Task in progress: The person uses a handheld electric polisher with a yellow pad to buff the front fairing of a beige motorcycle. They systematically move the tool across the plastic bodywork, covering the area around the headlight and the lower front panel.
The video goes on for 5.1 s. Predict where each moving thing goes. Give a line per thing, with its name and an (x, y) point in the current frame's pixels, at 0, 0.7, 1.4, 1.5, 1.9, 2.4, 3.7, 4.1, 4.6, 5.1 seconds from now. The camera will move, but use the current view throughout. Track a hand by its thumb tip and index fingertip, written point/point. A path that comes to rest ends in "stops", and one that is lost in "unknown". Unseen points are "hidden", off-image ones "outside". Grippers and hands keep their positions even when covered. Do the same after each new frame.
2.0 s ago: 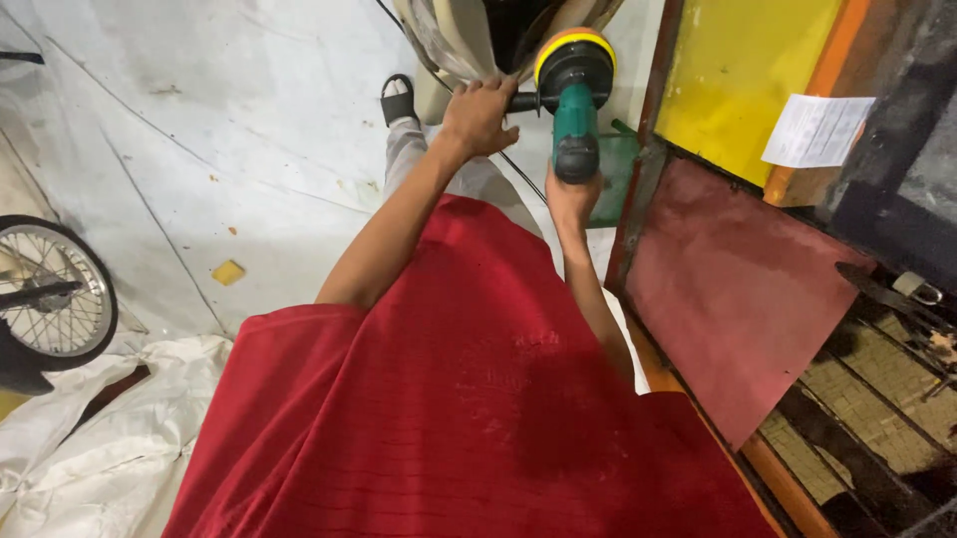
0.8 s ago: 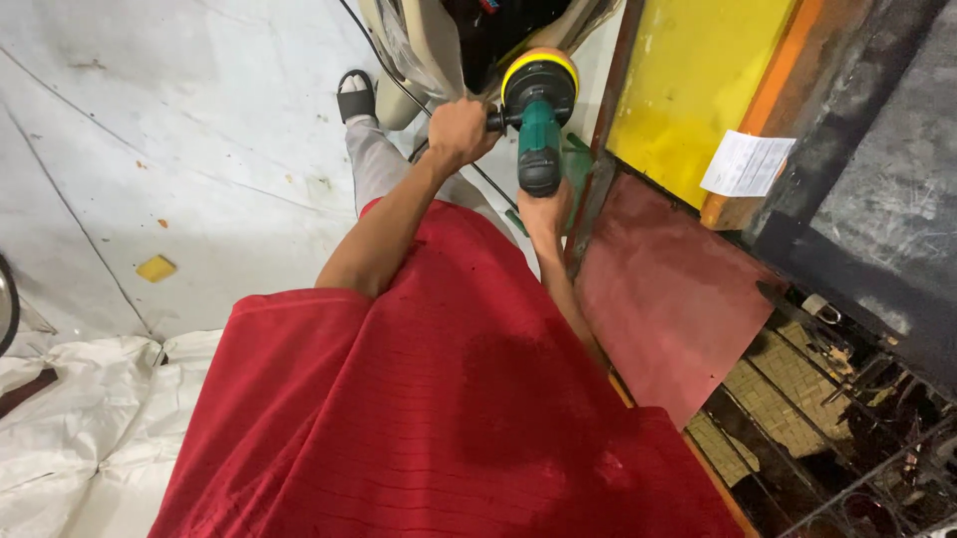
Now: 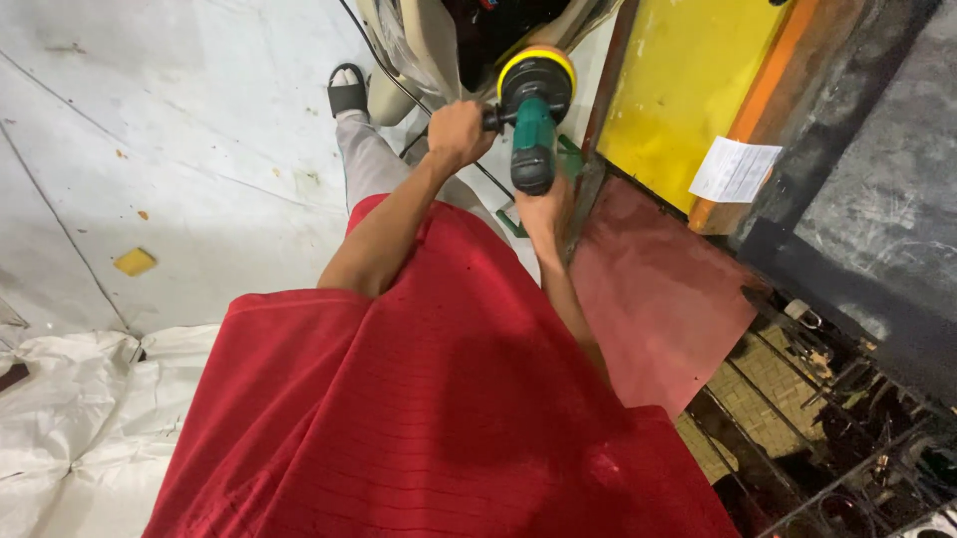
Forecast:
teal electric polisher with yellow and orange pad: (534, 118) (520, 125) (522, 126) (526, 119) (526, 112) (522, 123) (523, 131) (541, 110) (504, 148) (540, 113)
left hand: (493, 129)/(479, 126) (481, 137)/(477, 133) (486, 137)/(480, 133) (485, 133)/(477, 129) (488, 124)/(471, 122) (482, 136)/(479, 132) (491, 144)/(486, 139) (503, 121)/(491, 116) (478, 162)/(472, 152) (497, 129)/(484, 120)
right hand: (524, 181)/(549, 157) (514, 187)/(534, 163) (515, 181)/(536, 155) (519, 178)/(545, 155) (516, 172)/(538, 146) (516, 182)/(537, 160) (518, 186)/(534, 168) (528, 164)/(546, 145) (503, 202)/(517, 183) (526, 169)/(543, 157)

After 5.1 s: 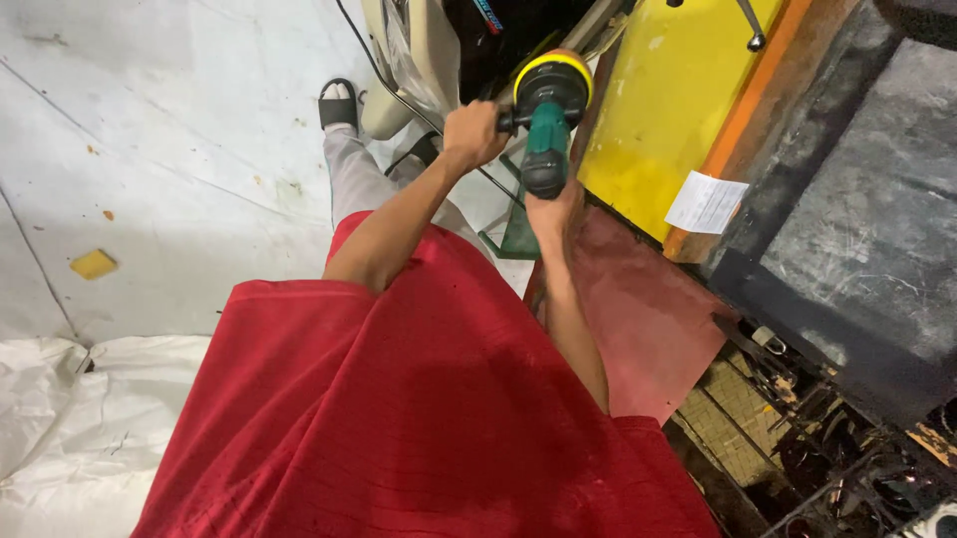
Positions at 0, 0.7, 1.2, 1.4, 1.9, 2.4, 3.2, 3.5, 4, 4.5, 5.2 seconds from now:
teal electric polisher with yellow and orange pad: (549, 123) (535, 136) (523, 144) (501, 159) (559, 112) (518, 147) (504, 155) (528, 139) (500, 152) (546, 124) (518, 143)
left hand: (504, 135)/(490, 125) (493, 146)/(483, 137) (484, 155)/(471, 150) (467, 172)/(460, 168) (513, 118)/(505, 108) (482, 154)/(480, 149) (471, 167)/(466, 163) (489, 145)/(481, 139) (466, 166)/(460, 161) (504, 135)/(498, 123) (480, 155)/(473, 148)
right hand: (532, 178)/(550, 166) (523, 191)/(548, 167) (513, 203)/(532, 180) (495, 207)/(511, 186) (539, 170)/(554, 161) (508, 195)/(528, 179) (497, 208)/(515, 188) (516, 193)/(534, 171) (495, 212)/(512, 189) (529, 181)/(548, 163) (508, 199)/(531, 174)

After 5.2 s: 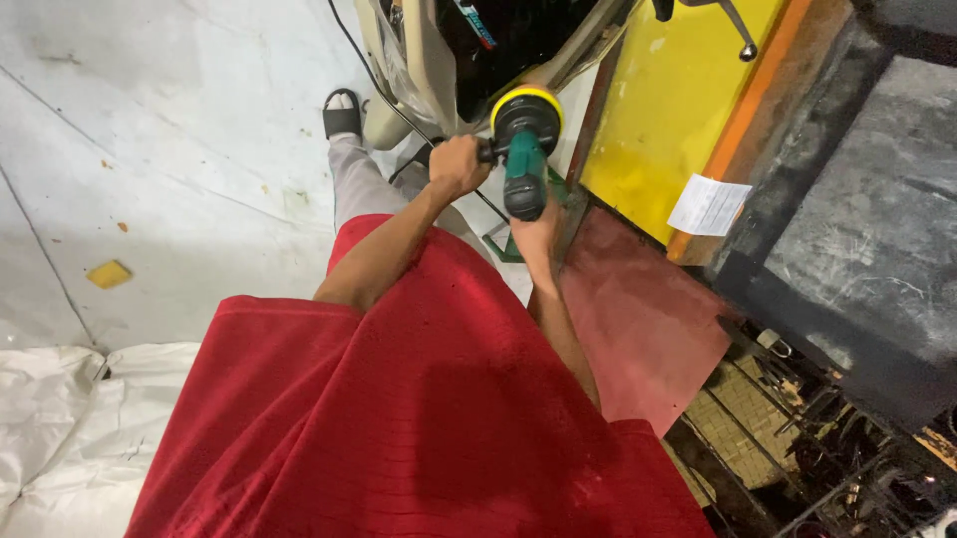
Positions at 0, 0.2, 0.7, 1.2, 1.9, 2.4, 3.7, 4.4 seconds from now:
teal electric polisher with yellow and orange pad: (525, 149) (550, 134) (509, 164) (545, 140) (552, 137) (518, 162) (486, 146) (477, 163)
left hand: (487, 162)/(480, 156) (506, 144)/(497, 137) (475, 178)/(467, 173) (505, 149)/(494, 144) (508, 146)/(495, 136) (490, 175)/(472, 163) (460, 159)/(449, 143) (454, 169)/(447, 154)
right hand: (516, 204)/(538, 179) (535, 190)/(554, 172) (503, 214)/(518, 199) (530, 193)/(549, 173) (531, 190)/(549, 176) (503, 201)/(510, 195) (468, 187)/(485, 174) (451, 198)/(469, 186)

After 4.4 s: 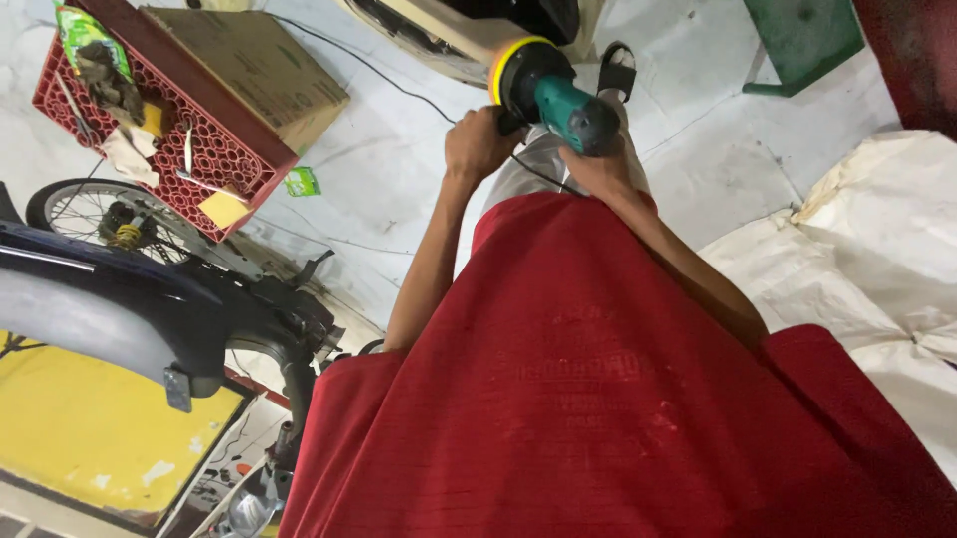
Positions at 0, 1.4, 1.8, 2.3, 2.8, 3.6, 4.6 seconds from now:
teal electric polisher with yellow and orange pad: (550, 94) (550, 76) (577, 88) (548, 70) (569, 102) (539, 82) (476, 81)
left hand: (518, 134)/(507, 124) (519, 119)/(511, 110) (541, 129)/(532, 115) (516, 114)/(508, 103) (541, 139)/(533, 127) (514, 123)/(501, 117) (463, 132)/(454, 127)
right hand: (561, 147)/(571, 117) (560, 135)/(574, 114) (585, 144)/(599, 115) (557, 129)/(571, 115) (575, 153)/(586, 139) (555, 137)/(567, 127) (514, 142)/(517, 109)

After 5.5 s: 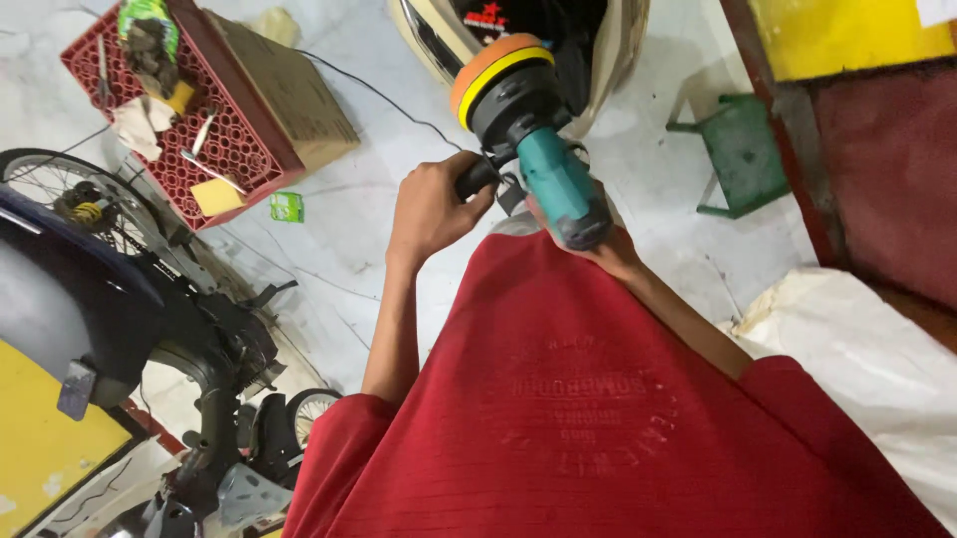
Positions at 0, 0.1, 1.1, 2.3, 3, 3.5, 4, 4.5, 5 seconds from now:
teal electric polisher with yellow and orange pad: (535, 143) (540, 132) (501, 152) (570, 120) (568, 86) (525, 73) (491, 81) (496, 78) (488, 84)
left hand: (489, 186)/(481, 174) (491, 178)/(478, 172) (449, 214)/(441, 186) (442, 135)/(452, 92) (485, 111)/(480, 68) (460, 120)/(453, 98) (457, 131)/(444, 110) (456, 124)/(448, 112) (454, 127)/(444, 121)
right hand: (588, 183)/(541, 191) (585, 181)/(542, 183) (525, 190)/(516, 198) (547, 182)/(537, 189) (547, 169)/(541, 152) (531, 165)/(535, 124) (512, 162)/(537, 101) (521, 149)/(540, 102) (518, 169)/(540, 115)

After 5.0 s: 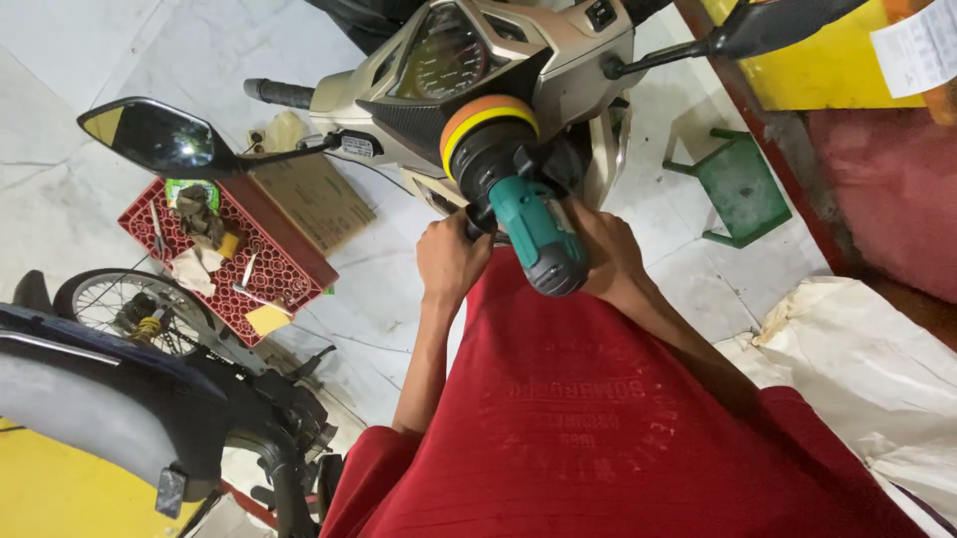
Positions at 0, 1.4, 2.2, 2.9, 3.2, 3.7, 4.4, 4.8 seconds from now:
teal electric polisher with yellow and orange pad: (511, 193) (525, 153) (513, 156) (516, 158) (525, 187) (538, 143) (500, 195) (501, 189)
left hand: (487, 227)/(477, 222) (491, 198)/(481, 185) (484, 201)/(473, 192) (484, 199)/(472, 187) (499, 224)/(488, 208) (498, 190)/(485, 172) (486, 228)/(474, 222) (487, 227)/(475, 219)
right hand: (545, 257)/(557, 211) (549, 223)/(558, 173) (540, 221)/(549, 178) (539, 219)/(553, 184) (546, 243)/(555, 210) (550, 212)/(561, 174) (537, 245)/(548, 201) (536, 247)/(551, 205)

